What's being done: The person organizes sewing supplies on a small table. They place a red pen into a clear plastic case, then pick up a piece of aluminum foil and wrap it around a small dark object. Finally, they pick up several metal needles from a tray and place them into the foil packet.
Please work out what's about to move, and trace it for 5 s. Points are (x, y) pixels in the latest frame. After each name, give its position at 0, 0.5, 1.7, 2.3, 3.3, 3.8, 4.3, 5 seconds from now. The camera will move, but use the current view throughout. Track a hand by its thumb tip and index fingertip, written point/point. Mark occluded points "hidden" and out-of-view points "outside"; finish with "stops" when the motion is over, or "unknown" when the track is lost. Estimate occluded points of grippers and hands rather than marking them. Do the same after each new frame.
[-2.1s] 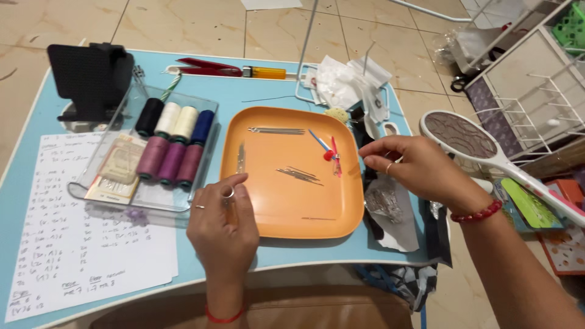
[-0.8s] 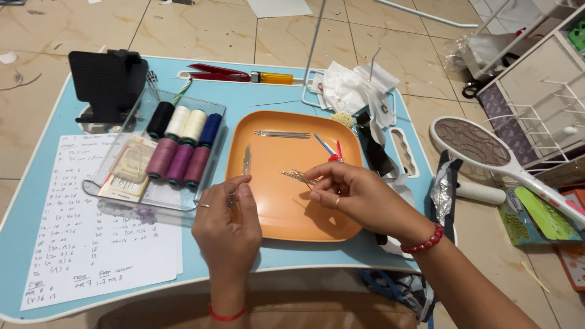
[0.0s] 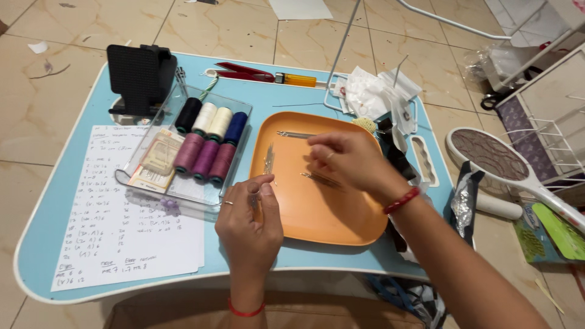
clear plastic needle tube: (256, 207) (258, 201) hidden (280, 175) (321, 189) (330, 196) (323, 205) (315, 196)
red tube cap: (356, 162) (356, 162) (358, 205) (346, 243) stops
blue plastic needle: (345, 149) (345, 149) (345, 149) (345, 149) (359, 186) (358, 186) (347, 188) (311, 201)
left hand: (266, 186)/(269, 179) (267, 182)/(271, 175) (272, 193)/(300, 193) (285, 181)/(301, 170) (327, 194)/(327, 176) (335, 202)/(333, 182) (337, 208)/(335, 186) (324, 203)/(318, 185)
right hand: (313, 147)/(308, 143) (373, 157)/(369, 143) (355, 208)/(355, 197) (359, 178)/(360, 170) (390, 188)/(382, 177) (390, 188)/(387, 176) (377, 192)/(367, 176) (372, 183)/(383, 174)

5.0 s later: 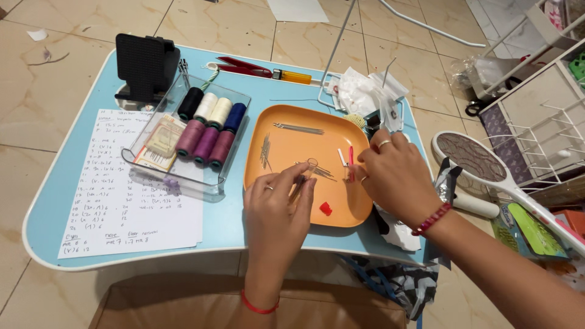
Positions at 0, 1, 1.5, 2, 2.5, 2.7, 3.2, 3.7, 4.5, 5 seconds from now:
clear plastic needle tube: (303, 178) (298, 179) (295, 181) (296, 179) (296, 180) (297, 182) (308, 187) (302, 187) (286, 174) (285, 173)
pink plastic needle: (352, 162) (352, 162) (352, 162) (356, 157) (344, 160) (354, 161) hidden (315, 176) (298, 170) (296, 171)
red plastic needle: (350, 162) (350, 162) (350, 162) (350, 163) (324, 166) (324, 166) (324, 166) (324, 166) (313, 162) (313, 163)
metal safety pin: (346, 173) (347, 177) (338, 198) stops
left hand: (310, 185)/(305, 169) (307, 184)/(304, 168) (307, 186)/(303, 171) (307, 185)/(303, 170) (306, 184)/(304, 168) (307, 184)/(306, 167) (315, 190)/(317, 170) (311, 186)/(310, 169) (296, 178)/(290, 164) (296, 179)/(289, 164)
right hand: (355, 171)/(365, 164) (348, 178)/(346, 181) (347, 169)/(355, 170) (356, 168)/(362, 169) (367, 167)/(364, 157) (373, 162)/(371, 151) (354, 184)/(345, 167) (340, 192)/(316, 170) (329, 168)/(327, 163) (326, 167)/(335, 164)

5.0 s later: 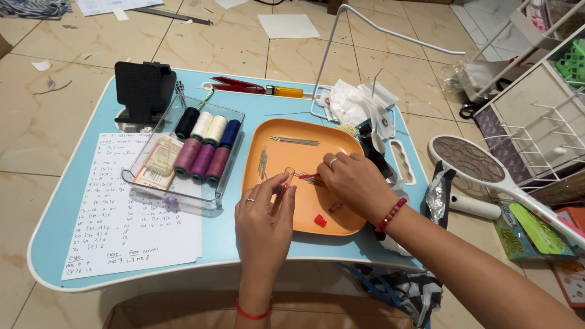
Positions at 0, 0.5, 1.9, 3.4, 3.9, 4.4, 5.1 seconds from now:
clear plastic needle tube: (282, 187) (287, 189) (290, 196) (295, 190) (294, 190) (294, 192) (296, 196)
red plastic needle: (308, 176) (326, 149) (295, 184) (305, 183) (305, 183) hidden hidden
small white plastic piece: (332, 171) (332, 171) (332, 171) (332, 171) (333, 172) (330, 172) (307, 179)
left hand: (293, 192)/(286, 178) (296, 192)/(290, 180) (299, 198)/(293, 183) (305, 193)/(300, 179) stops
right hand: (323, 178)/(331, 175) (329, 169)/(329, 140) (302, 195)/(295, 157) (354, 173)/(343, 164) (341, 176)/(342, 172) (330, 177)/(335, 168) (320, 179)/(320, 169)

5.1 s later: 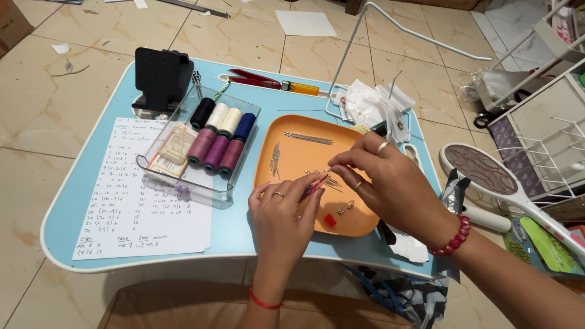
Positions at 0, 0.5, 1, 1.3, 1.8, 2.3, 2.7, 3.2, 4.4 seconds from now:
clear plastic needle tube: (310, 190) (312, 188) (308, 187) (314, 186) (322, 186) (323, 189) (324, 191) (326, 189) (340, 190)
red tube cap: (330, 220) (330, 220) (330, 220) (330, 220) (329, 220) (346, 191) (348, 164) (339, 170) (364, 174)
left hand: (319, 191)/(316, 176) (319, 192)/(313, 177) (319, 189)/(313, 175) (322, 190)/(315, 176) (331, 191)/(327, 174) (333, 193)/(326, 178) (333, 193)/(328, 178) (330, 194)/(327, 177) (345, 197)/(344, 176)
right hand: (336, 174)/(336, 165) (340, 180)/(322, 162) (357, 191)/(329, 151) (370, 183)/(362, 173) (341, 225)/(325, 214) (345, 204)/(335, 189) (353, 172)/(347, 161) (348, 180)/(339, 165) (372, 189)/(361, 173)

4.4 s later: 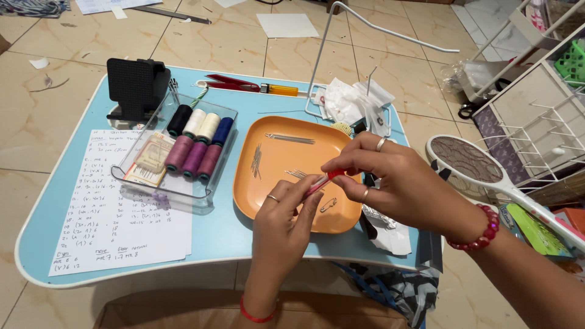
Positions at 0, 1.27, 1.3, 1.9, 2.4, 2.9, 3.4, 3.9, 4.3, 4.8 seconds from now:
clear plastic needle tube: (314, 189) (312, 195) (312, 195) (303, 217) (297, 227) (310, 216) (330, 206) (367, 173) (350, 162) (299, 154)
red tube cap: (335, 172) (320, 172) (320, 172) (305, 170) (306, 170) (307, 170) (328, 159) (341, 148) (341, 125) (297, 113)
left hand: (318, 196)/(316, 175) (318, 199)/(322, 181) (317, 199)/(324, 180) (299, 189)/(326, 186) (289, 178)/(317, 186) (298, 167)/(318, 173) (314, 158)/(334, 167) (340, 148)/(346, 153) (331, 129)/(340, 124) (282, 157)/(288, 145)
right hand: (341, 186)/(330, 171) (339, 183)/(319, 166) (340, 183)/(319, 165) (306, 265)/(303, 158) (301, 270)/(290, 206) (311, 258)/(303, 175) (326, 251)/(325, 163) (356, 194)/(353, 161) (345, 161)/(336, 130) (297, 150)/(294, 113)

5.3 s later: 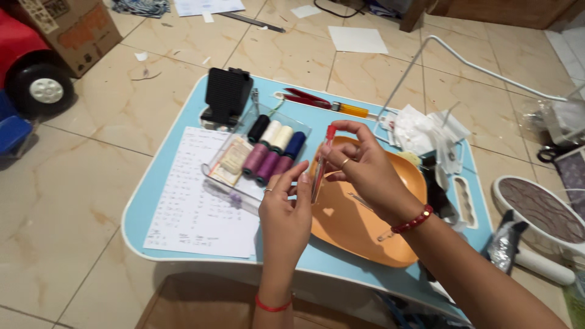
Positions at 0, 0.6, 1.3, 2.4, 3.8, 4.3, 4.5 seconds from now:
clear plastic needle tube: (320, 171) (248, 152) (225, 154) stops
red tube cap: (331, 132) (270, 120) (236, 134) stops
left hand: (305, 175)/(307, 162) (198, 166)/(198, 154) (198, 167)/(203, 156) (274, 170)/(268, 152) (375, 215)/(377, 203) (436, 251)/(436, 238) (455, 262)/(454, 247)
right hand: (328, 147)/(330, 130) (254, 125)/(266, 118) (220, 152)/(232, 135) (288, 174)/(288, 155) (448, 220)/(440, 210) (492, 231)/(482, 221) (500, 235)/(489, 225)

